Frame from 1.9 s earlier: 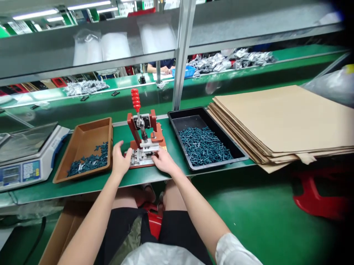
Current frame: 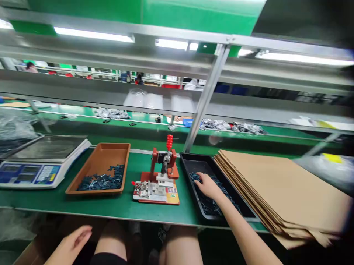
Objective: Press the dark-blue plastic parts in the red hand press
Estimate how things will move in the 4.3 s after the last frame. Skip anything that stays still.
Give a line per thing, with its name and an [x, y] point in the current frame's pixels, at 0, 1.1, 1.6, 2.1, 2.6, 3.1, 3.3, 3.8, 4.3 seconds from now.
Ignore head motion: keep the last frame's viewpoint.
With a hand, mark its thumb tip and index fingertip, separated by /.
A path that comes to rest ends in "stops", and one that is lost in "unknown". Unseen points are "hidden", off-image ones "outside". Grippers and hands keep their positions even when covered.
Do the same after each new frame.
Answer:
small dark-blue plastic piece: hidden hidden hidden hidden [137, 184] [153, 186] [159, 187] [160, 189] hidden
thin dark-blue plastic pin: hidden hidden hidden hidden [178, 194] [177, 192] [176, 191] [171, 192] [172, 189]
left hand: [94, 229]/[92, 228] [114, 167]/[111, 165] [115, 167]/[107, 168] unknown
right hand: [196, 179]/[195, 174] [196, 172]/[196, 173] [196, 172]/[195, 173] [197, 170]/[196, 170] [182, 195]/[177, 191] [180, 193]/[175, 193] [179, 194]/[174, 190] [174, 193]/[172, 190] [173, 191]/[172, 189]

